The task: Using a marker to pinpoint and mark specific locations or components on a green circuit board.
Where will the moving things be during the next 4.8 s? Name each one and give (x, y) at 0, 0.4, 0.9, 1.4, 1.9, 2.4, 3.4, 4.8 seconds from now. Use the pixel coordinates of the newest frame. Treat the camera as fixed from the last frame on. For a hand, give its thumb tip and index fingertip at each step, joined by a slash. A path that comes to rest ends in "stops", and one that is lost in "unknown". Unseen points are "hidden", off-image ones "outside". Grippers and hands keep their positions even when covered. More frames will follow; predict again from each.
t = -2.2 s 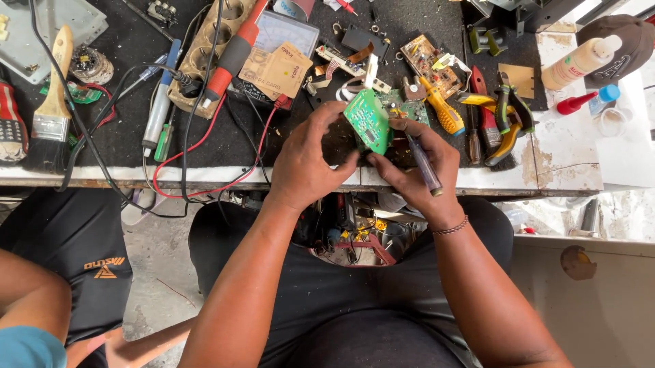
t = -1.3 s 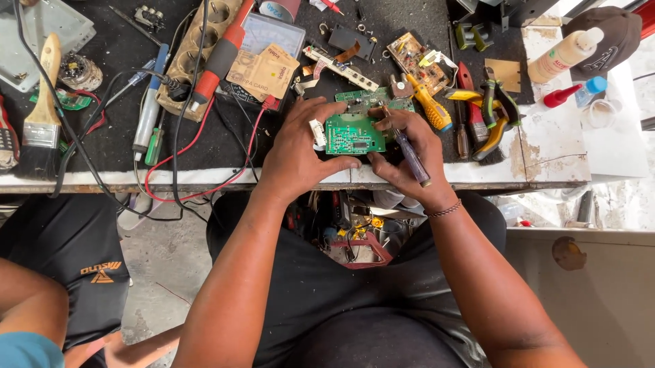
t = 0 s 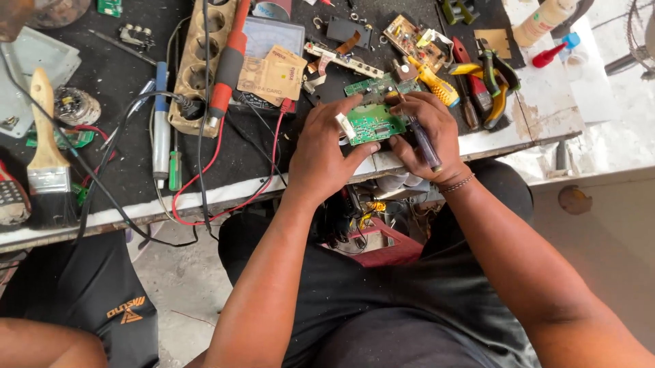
small green circuit board with white connector: (374, 124) (379, 126) (372, 116) (370, 117) (368, 113) stops
purple pen-like marking tool: (424, 142) (431, 142) (466, 120) (463, 125) (458, 133) (451, 139) (447, 142) (451, 137)
left hand: (377, 151)/(360, 99) (387, 152)/(362, 99) (375, 145)/(356, 94) (374, 142)/(356, 96) (374, 138)/(356, 94) stops
right hand: (389, 139)/(395, 114) (394, 139)/(399, 114) (435, 103)/(432, 79) (419, 118)/(409, 110) (410, 124)/(408, 117) (405, 129)/(403, 126) stops

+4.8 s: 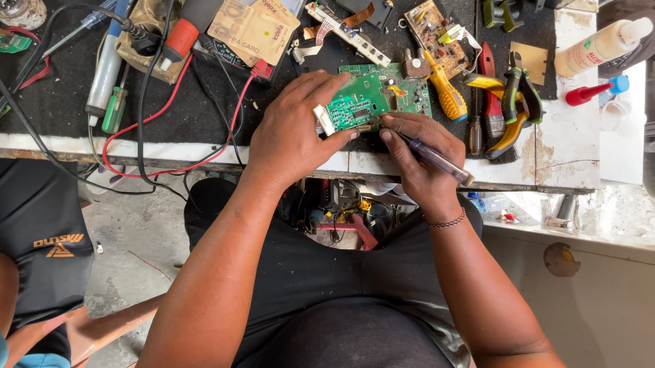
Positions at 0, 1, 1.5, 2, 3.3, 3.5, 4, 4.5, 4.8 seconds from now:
purple pen-like marking tool: (434, 157) (437, 155) (438, 156) (433, 159) (434, 158) (429, 159) (434, 153) (445, 149) (431, 154)

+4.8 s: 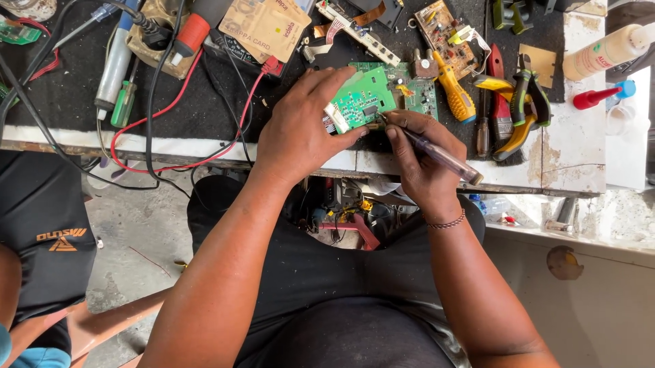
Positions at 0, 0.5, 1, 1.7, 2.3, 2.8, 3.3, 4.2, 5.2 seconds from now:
small green circuit board with white connector: (361, 98) (363, 99) (363, 99) (371, 110) (381, 107) stops
purple pen-like marking tool: (441, 155) (448, 153) (454, 158) (419, 150) stops
left hand: (362, 132)/(351, 69) (363, 132)/(351, 69) (364, 132)/(353, 69) (369, 150)/(362, 59) (246, 248)/(243, 242) (221, 225)/(215, 213) (208, 206)/(220, 208) (222, 207)/(218, 196) (178, 218)/(194, 232)
right hand: (392, 129)/(391, 120) (396, 127)/(393, 119) (406, 125)/(403, 115) (373, 143)/(405, 93) (382, 136)/(412, 96) (385, 134)/(412, 94) (381, 133)/(409, 93) (380, 131)/(408, 92) (385, 134)/(412, 94)

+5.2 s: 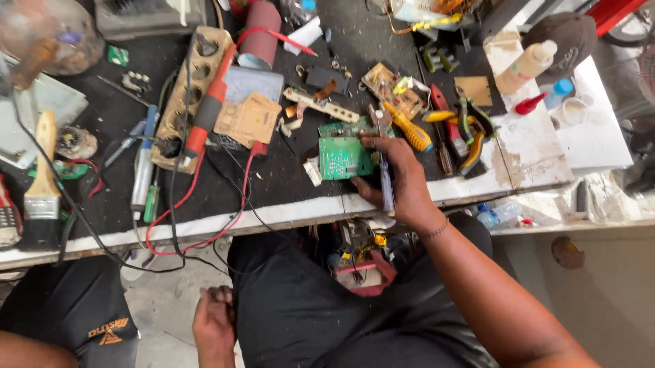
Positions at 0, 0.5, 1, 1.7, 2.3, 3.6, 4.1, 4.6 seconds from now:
purple pen-like marking tool: (386, 184) (387, 183) (387, 182) (395, 179) (413, 184) (409, 199) (399, 204) (401, 200)
left hand: (203, 288)/(219, 298) (323, 236)/(294, 210) (339, 186)/(315, 130) (341, 184)/(323, 136) (339, 182)/(319, 135) (341, 183)/(320, 139) (343, 179)/(321, 137) (345, 178)/(319, 140)
right hand: (354, 178)/(365, 144) (354, 181)/(364, 147) (353, 178)/(363, 141) (358, 174)/(371, 131) (372, 172)/(372, 159) (366, 178)/(365, 175) (359, 184)/(364, 178) (361, 183)/(365, 179)

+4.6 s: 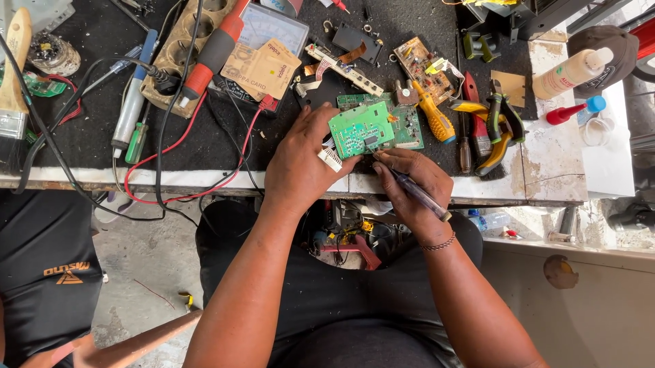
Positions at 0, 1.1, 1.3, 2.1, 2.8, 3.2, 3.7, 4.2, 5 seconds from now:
purple pen-like marking tool: (417, 191) (428, 187) (423, 189) (430, 187) (429, 189) (430, 189) (427, 188) (431, 178) (427, 183)
right hand: (377, 165)/(382, 161) (386, 158)/(391, 159) (383, 159)/(388, 161) (390, 156)/(397, 161) (390, 157)/(397, 159) (390, 157)/(396, 157) (390, 160)/(396, 152) (391, 156)/(397, 149) (385, 161)/(391, 152)

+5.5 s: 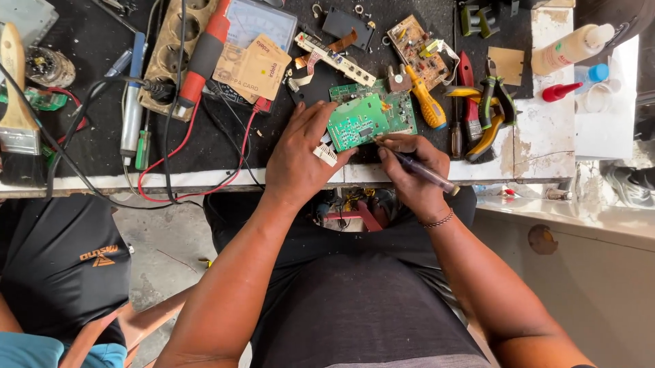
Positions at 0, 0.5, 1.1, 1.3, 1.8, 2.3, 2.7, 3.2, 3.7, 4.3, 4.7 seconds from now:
small green circuit board with white connector: (357, 122) (359, 122) (358, 123) (360, 123) (358, 122) (359, 123) (359, 122) (359, 122) (357, 119) (347, 114) (366, 135)
purple pen-like marking tool: (423, 171) (420, 171) (431, 170) (425, 172) (421, 171) (418, 172) (428, 170) (427, 171) (447, 164) (495, 202) (465, 191)
left hand: (353, 154)/(335, 105) (353, 154)/(336, 106) (353, 154)/(335, 106) (353, 156)/(336, 106) (352, 155)/(336, 107) (354, 155)/(336, 107) (354, 156)/(336, 107) (354, 155)/(336, 106) (354, 154)/(333, 102) (353, 149)/(318, 98) (355, 163)/(349, 102)
right hand: (381, 148)/(387, 144) (379, 150)/(384, 145) (384, 147)/(391, 144) (382, 151)/(389, 146) (378, 153)/(386, 147) (376, 153)/(384, 147) (382, 151)/(391, 146) (381, 150)/(389, 146) (415, 134)/(409, 125) (461, 161)/(444, 167) (410, 188)/(440, 136)

